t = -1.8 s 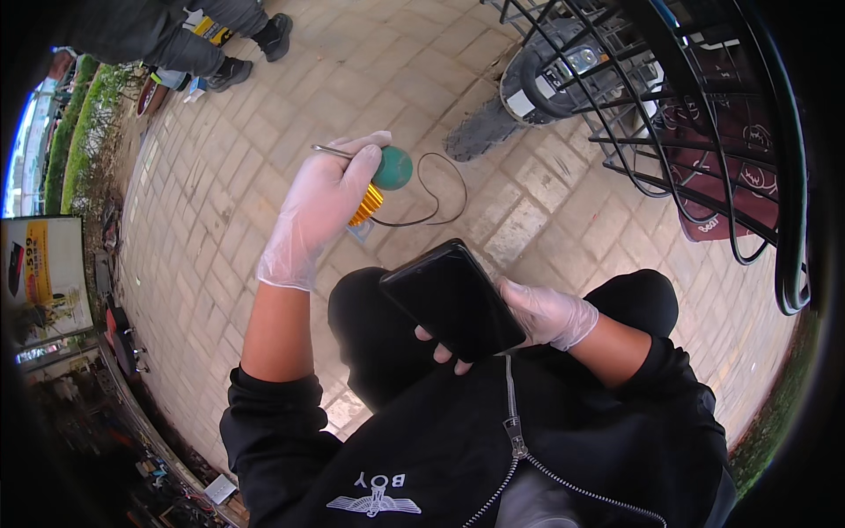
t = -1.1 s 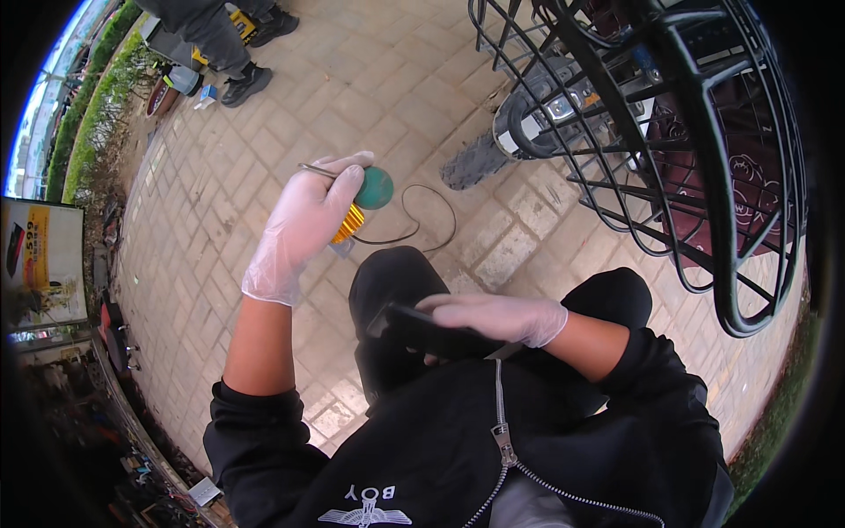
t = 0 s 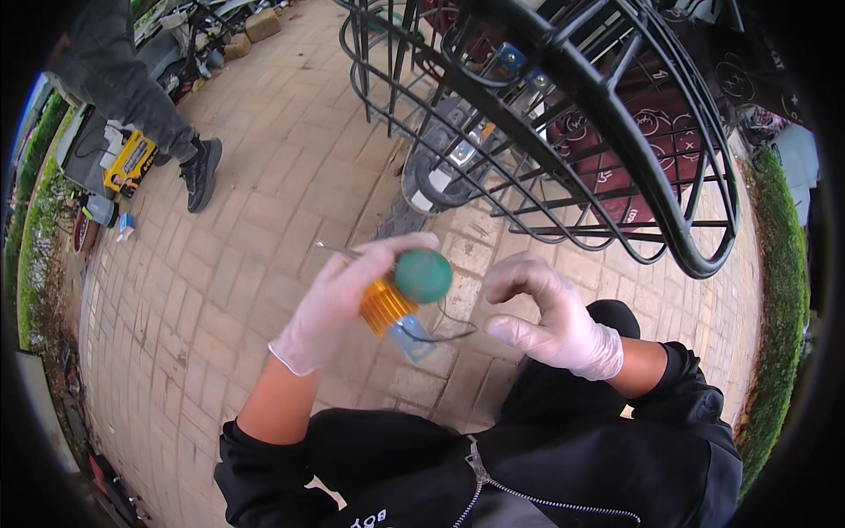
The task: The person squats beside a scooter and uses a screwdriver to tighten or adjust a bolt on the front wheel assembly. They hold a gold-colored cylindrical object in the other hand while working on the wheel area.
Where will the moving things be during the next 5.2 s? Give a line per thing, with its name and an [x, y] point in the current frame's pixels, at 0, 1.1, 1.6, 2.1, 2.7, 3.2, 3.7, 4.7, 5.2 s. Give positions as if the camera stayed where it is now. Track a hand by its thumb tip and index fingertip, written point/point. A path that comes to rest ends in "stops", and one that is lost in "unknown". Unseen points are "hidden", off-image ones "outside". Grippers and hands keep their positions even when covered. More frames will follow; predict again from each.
green-handled screwdriver: [409, 273] [658, 332] [655, 9] [537, 80] [511, 39] [504, 69] [504, 80] [510, 91] [521, 102]
gold LED lamp with bracket and wire: [385, 305] [324, 249] [374, 241] [397, 215] [394, 202] [389, 197] [408, 195] [428, 196] [427, 197]
left hand: [391, 251]/[429, 252] [340, 208]/[379, 214] [343, 217]/[369, 211] [384, 200]/[386, 187] [382, 189]/[386, 186] [373, 180]/[380, 185] [404, 182]/[407, 181] [419, 180]/[429, 186] [427, 187]/[432, 188]
right hand: [485, 341]/[481, 284] [645, 379]/[696, 281] [679, 28]/outside [539, 130]/[504, 80] [535, 40]/[515, 32] [518, 96]/[490, 64] [492, 73]/[478, 71] [510, 110]/[501, 84] [529, 112]/[532, 94]

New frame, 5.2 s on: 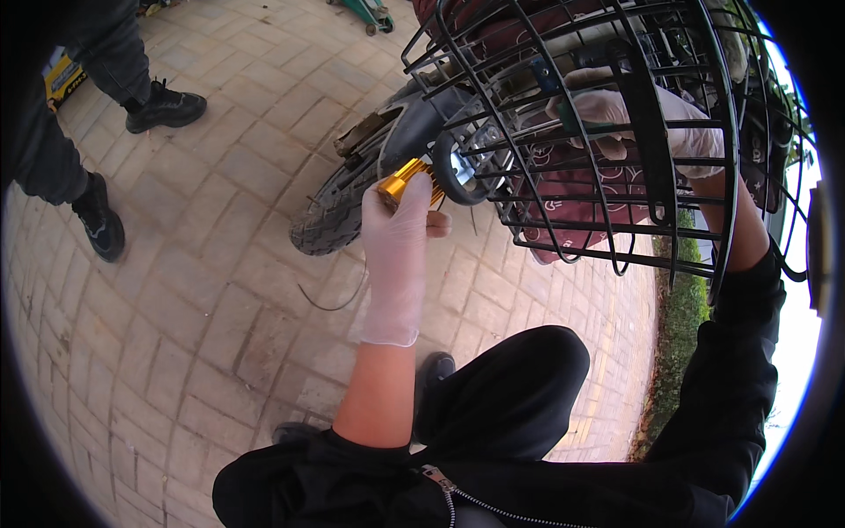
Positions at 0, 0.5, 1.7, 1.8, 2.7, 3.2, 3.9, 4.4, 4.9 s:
green-handled screwdriver: [565, 116] [583, 140] [569, 119] [565, 122] [574, 147] [570, 115] [565, 108] [561, 135] [562, 123]
right hand: [584, 130]/[568, 113] [575, 117]/[561, 128] [549, 128]/[545, 119] [548, 136]/[542, 119] [563, 164]/[540, 135] [553, 74]/[552, 104] [552, 118]/[536, 104] [554, 137]/[543, 125] [555, 132]/[544, 123]

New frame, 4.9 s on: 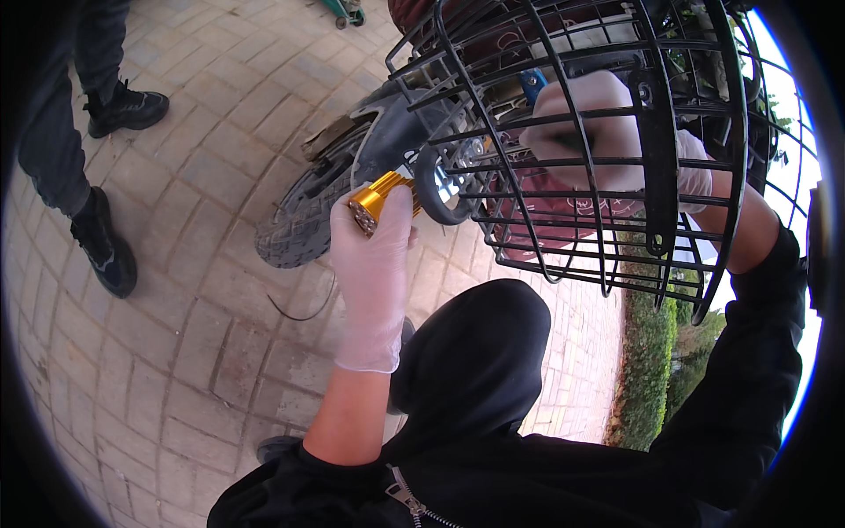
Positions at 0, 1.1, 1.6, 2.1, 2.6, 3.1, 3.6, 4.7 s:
left hand: [395, 185]/[383, 189] [397, 189]/[383, 190] [399, 188]/[381, 189] [396, 213]/[377, 181] [402, 226]/[380, 192] [402, 222]/[379, 186] [399, 240]/[372, 176] [405, 242]/[373, 177]
right hand: [546, 150]/[536, 141] [548, 135]/[524, 104] [573, 147]/[537, 108] [576, 148]/[534, 102] [597, 171]/[551, 113] [601, 162]/[543, 89] [607, 131]/[560, 99] [593, 134]/[553, 102]

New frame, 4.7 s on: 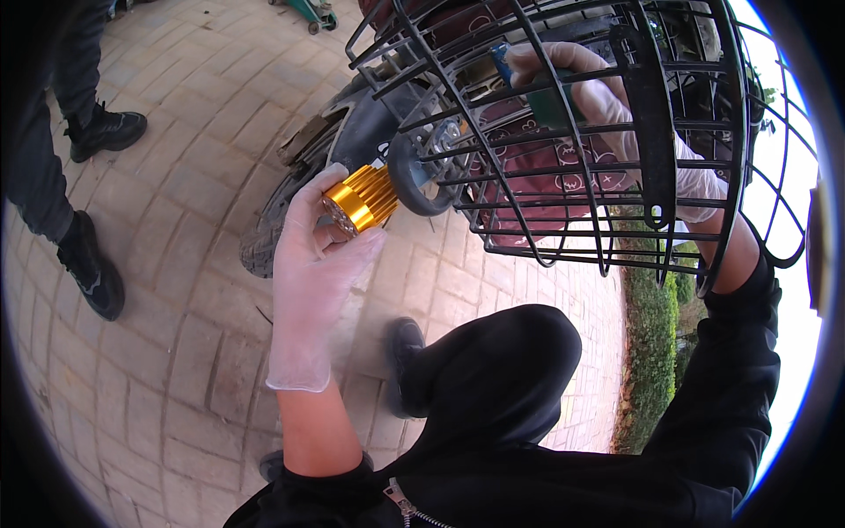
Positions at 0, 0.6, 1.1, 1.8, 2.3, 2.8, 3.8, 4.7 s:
right hand: [572, 97]/[527, 73] [576, 88]/[533, 62] [598, 103]/[554, 74] [552, 68]/[515, 49] stops

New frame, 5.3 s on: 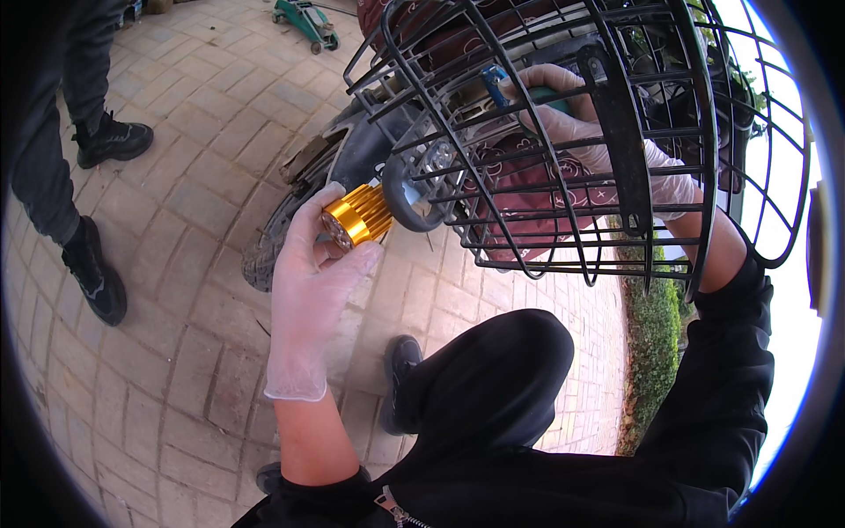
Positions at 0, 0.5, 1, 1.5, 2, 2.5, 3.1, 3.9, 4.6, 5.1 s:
green-handled screwdriver: [533, 112] [526, 110] [521, 121] [521, 100] [514, 96] [518, 110] [529, 119] [519, 95] [532, 141] [527, 133]
right hand: [490, 75]/[485, 108] [509, 85]/[497, 87] [499, 135]/[494, 103] [517, 138]/[510, 110] [523, 129]/[506, 93] [488, 88]/[491, 88] [511, 117]/[510, 104] [519, 140]/[499, 101] [519, 156]/[512, 132] [517, 148]/[500, 118]

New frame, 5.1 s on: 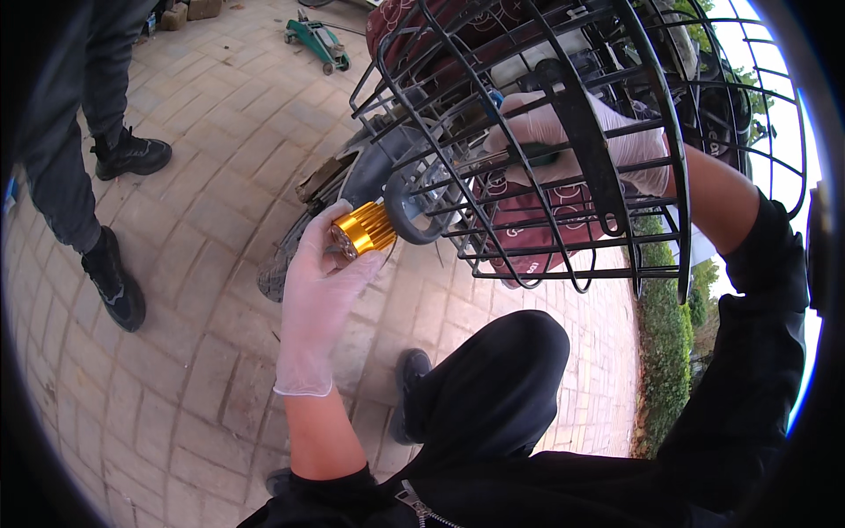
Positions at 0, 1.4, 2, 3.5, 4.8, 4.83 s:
green-handled screwdriver: [520, 154] [521, 121] [520, 118] [522, 125] [515, 112] [514, 114]
right hand: [512, 169]/[496, 141] [514, 129]/[511, 134] [523, 158]/[501, 117] [515, 161]/[478, 115] [525, 149]/[511, 124] [523, 157]/[503, 120]

